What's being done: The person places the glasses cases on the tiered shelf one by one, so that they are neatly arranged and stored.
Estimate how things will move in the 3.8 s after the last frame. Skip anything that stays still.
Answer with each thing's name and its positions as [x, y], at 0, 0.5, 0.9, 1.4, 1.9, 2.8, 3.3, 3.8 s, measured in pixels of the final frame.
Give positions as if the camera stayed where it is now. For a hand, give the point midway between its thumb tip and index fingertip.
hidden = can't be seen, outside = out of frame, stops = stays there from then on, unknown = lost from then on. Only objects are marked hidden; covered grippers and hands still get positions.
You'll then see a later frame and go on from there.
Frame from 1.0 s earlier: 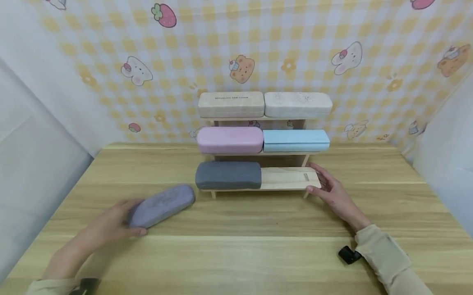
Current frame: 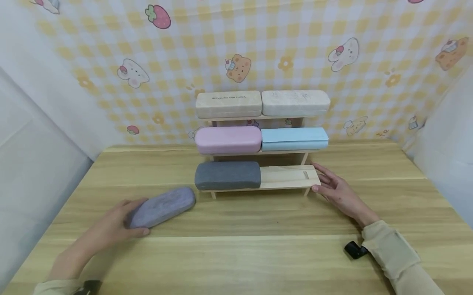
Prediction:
purple-gray glasses case: [162, 207] [162, 207] [163, 206] [166, 206] [183, 191] [306, 170] [304, 169] [302, 174]
left hand: [143, 217] [143, 217] [142, 214] [144, 213] [159, 196] [281, 171] stops
right hand: [313, 176] [313, 177] [313, 177] [313, 176] [313, 177] [316, 178] [322, 179] [331, 178]

